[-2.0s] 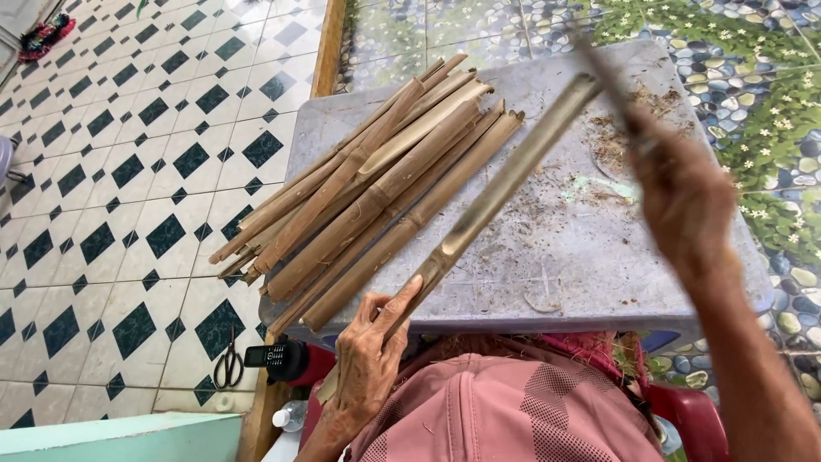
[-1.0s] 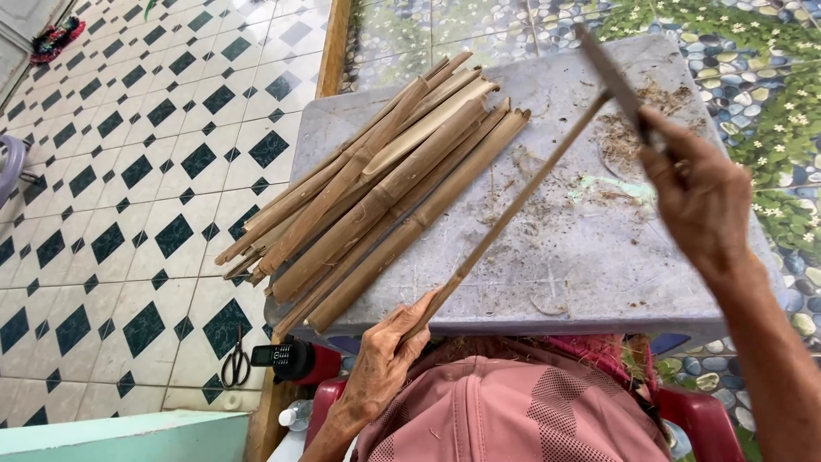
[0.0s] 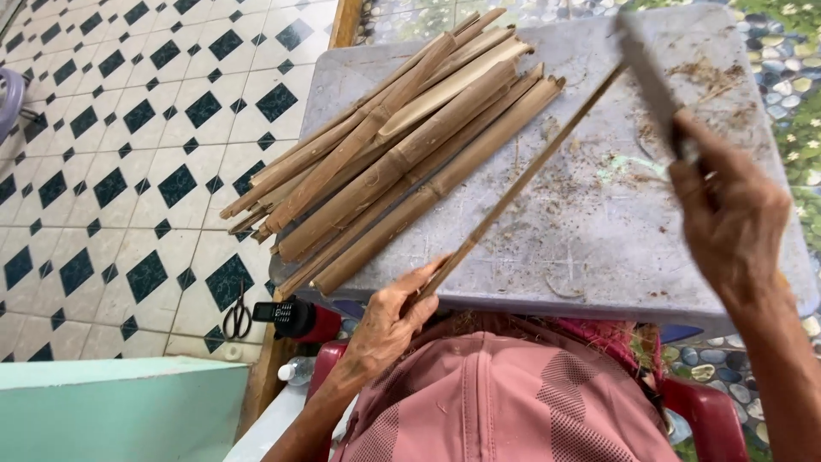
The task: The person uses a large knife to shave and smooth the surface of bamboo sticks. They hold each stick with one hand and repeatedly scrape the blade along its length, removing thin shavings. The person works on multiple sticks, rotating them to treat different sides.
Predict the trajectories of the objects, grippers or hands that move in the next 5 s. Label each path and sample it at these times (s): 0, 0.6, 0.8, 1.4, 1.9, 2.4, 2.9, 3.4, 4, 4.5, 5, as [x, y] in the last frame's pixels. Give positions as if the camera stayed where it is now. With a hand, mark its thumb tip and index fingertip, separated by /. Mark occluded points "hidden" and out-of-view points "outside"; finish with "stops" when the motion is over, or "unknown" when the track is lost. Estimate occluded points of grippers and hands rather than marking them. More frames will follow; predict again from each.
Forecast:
large knife with wooden handle: [684, 144] [553, 237] [567, 206] [588, 178] [560, 184] [711, 114] [571, 218] [576, 185] [626, 138] [680, 80] [552, 221]
wide split bamboo strip: [475, 239] [468, 221] [460, 219] [468, 221] [456, 210] [456, 210] [470, 231] [473, 230] [478, 234] [479, 236] [458, 217]
left hand: [437, 299]/[445, 253] [438, 300]/[418, 259] [432, 295]/[413, 254] [436, 293]/[415, 255] [426, 283]/[406, 246] [431, 286]/[407, 256] [441, 296]/[427, 263] [441, 294]/[423, 262] [444, 297]/[430, 268] [444, 300]/[428, 274] [430, 285]/[416, 256]
right hand: [689, 157]/[692, 124] [561, 257]/[551, 216] [569, 224]/[563, 176] [593, 198]/[590, 151] [560, 206]/[553, 159] [713, 127]/[720, 89] [571, 239]/[571, 190] [586, 208]/[582, 167] [641, 155]/[638, 127] [682, 96]/[689, 61] [559, 246]/[553, 200]

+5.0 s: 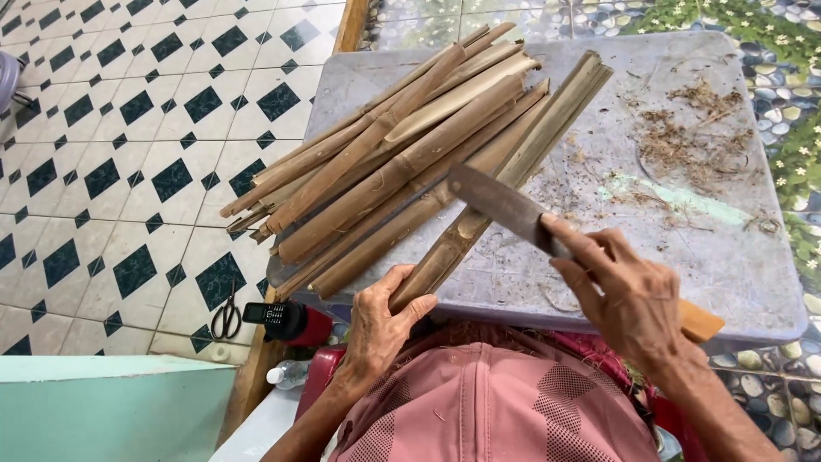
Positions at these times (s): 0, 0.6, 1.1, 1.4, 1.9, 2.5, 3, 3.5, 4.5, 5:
large knife with wooden handle: [558, 240] [575, 180] [580, 125] [573, 104] [542, 99] [696, 105] [608, 211] [601, 227] [599, 226] [661, 187]
wide split bamboo strip: [466, 231] [457, 220] [461, 221] [457, 220] [443, 212] [402, 205] [461, 255] [463, 261] [465, 263] [454, 242]
left hand: [435, 297]/[421, 267] [431, 289]/[415, 263] [439, 289]/[425, 273] [435, 289]/[423, 275] [426, 283]/[416, 269] [381, 269]/[366, 254] [426, 306]/[417, 287] [429, 309]/[422, 275] [430, 312]/[422, 276] [426, 300]/[414, 278]
right hand: [564, 265]/[560, 220] [571, 194]/[570, 153] [574, 141]/[586, 102] [565, 115]/[574, 85] [532, 108]/[542, 85] [692, 117]/[687, 86] [593, 223]/[602, 184] [586, 237]/[593, 196] [584, 239]/[593, 194] [644, 194]/[661, 153]

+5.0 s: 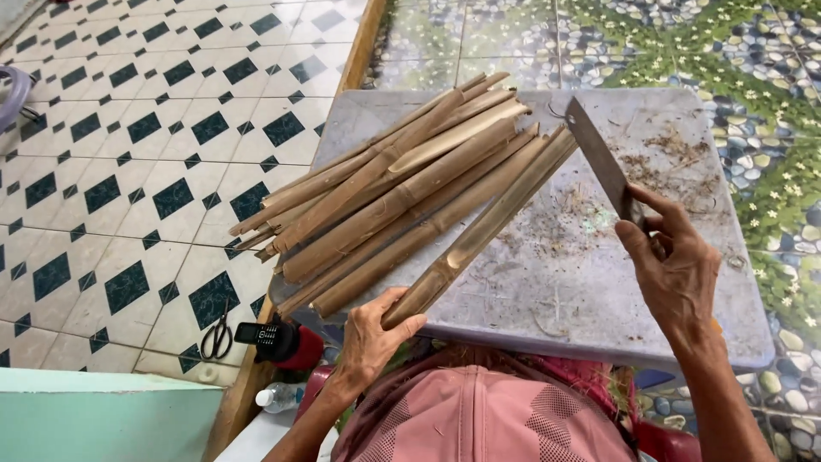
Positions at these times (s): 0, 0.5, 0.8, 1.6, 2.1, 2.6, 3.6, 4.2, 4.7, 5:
large knife with wooden handle: [638, 218] [622, 201] [640, 191] [522, 270] [550, 242] [529, 251] [529, 215] [569, 224] [590, 251] [581, 260]
wide split bamboo strip: [452, 263] [458, 268] [463, 267] [462, 257] [460, 259] [458, 256] [449, 246] [452, 260] [463, 273] [468, 276]
left hand: [425, 317]/[413, 297] [428, 321]/[413, 295] [432, 319]/[418, 299] [431, 314]/[416, 293] [431, 315]/[414, 291] [430, 312]/[411, 286] [426, 305]/[408, 281] [432, 317]/[420, 305] stops
right hand: [623, 224]/[637, 188] [617, 211]/[629, 185] [629, 197]/[642, 169] [523, 289]/[517, 247] [560, 255]/[553, 226] [531, 269]/[530, 231] [522, 227]/[521, 192] [570, 235]/[569, 207] [592, 240]/[576, 248] [574, 246]/[581, 279]

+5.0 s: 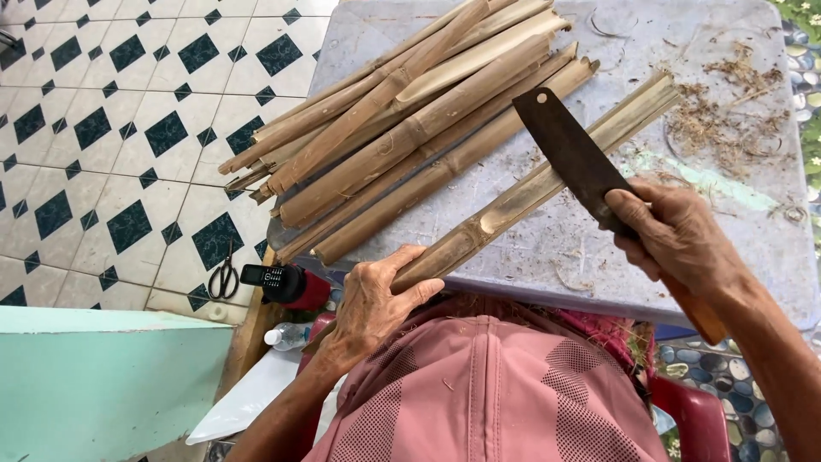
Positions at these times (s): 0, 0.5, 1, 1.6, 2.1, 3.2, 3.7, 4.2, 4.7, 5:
large knife with wooden handle: [618, 212] [639, 180] [570, 244] [680, 172] [717, 148] [606, 191] [549, 252] [615, 230] [562, 250] [561, 250]
wide split bamboo strip: [484, 227] [489, 223] [490, 221] [491, 222] [482, 214] [480, 214] [478, 212] [485, 209] [477, 190] [481, 190]
left hand: [441, 283]/[427, 251] [445, 280]/[430, 251] [447, 279]/[434, 252] [450, 286]/[443, 261] [448, 301]/[453, 237] [444, 289]/[454, 298] [451, 286]/[457, 288] [437, 280]/[452, 239] [432, 306]/[454, 240] [436, 310]/[461, 241]
right hand: [611, 195]/[615, 234] [642, 176]/[630, 199] [569, 238]/[548, 242] [678, 170]/[662, 192] [719, 135]/[697, 151] [602, 188]/[585, 205] [536, 243]/[544, 281] [598, 227]/[605, 258] [550, 270]/[531, 209] [550, 273]/[541, 212]

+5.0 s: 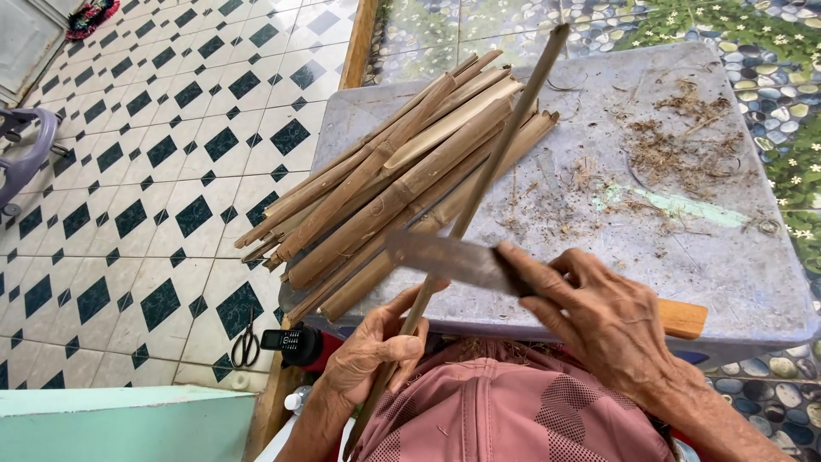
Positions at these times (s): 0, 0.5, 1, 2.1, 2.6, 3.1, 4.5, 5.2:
large knife with wooden handle: [532, 280] [628, 264] [623, 270] [622, 262] [625, 262] [626, 263] [620, 260] [629, 263]
wide split bamboo strip: [455, 234] [360, 195] [392, 170] [429, 220] stops
left hand: [422, 345]/[444, 281] [345, 248]/[330, 208] [368, 212]/[362, 178] [420, 262]/[408, 236] [385, 246]/[374, 244] [405, 250]/[394, 243] [404, 234]/[388, 221] [398, 231]/[385, 202]
right hand: [527, 302]/[508, 248] [617, 284]/[626, 235] [603, 284]/[614, 243] [597, 271]/[613, 230] [603, 276]/[615, 230] [605, 278]/[617, 229] [597, 272]/[611, 228] [599, 269]/[615, 229]

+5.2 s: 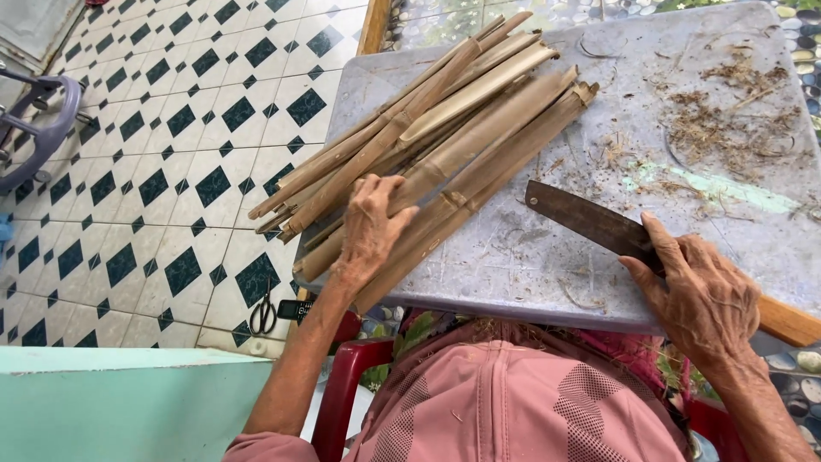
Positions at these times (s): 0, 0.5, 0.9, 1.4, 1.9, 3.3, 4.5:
large knife with wooden handle: [661, 253] [651, 246] [654, 251] [652, 251] [630, 252] [554, 318] [675, 270]
slim pale bamboo strip: hidden hidden hidden [429, 161] [472, 191] [514, 224] [470, 239]
left hand: [414, 211]/[401, 181] [426, 199]/[416, 185] [402, 197]/[395, 178] [405, 196]/[404, 190] [442, 260]/[463, 228] [441, 272]/[438, 259] [407, 269]/[408, 249]
right hand: [627, 258]/[649, 216] [627, 262]/[645, 213] [628, 260]/[646, 216] [626, 261]/[643, 215] [606, 268]/[634, 224] [550, 283]/[534, 277] [664, 225]/[647, 243]

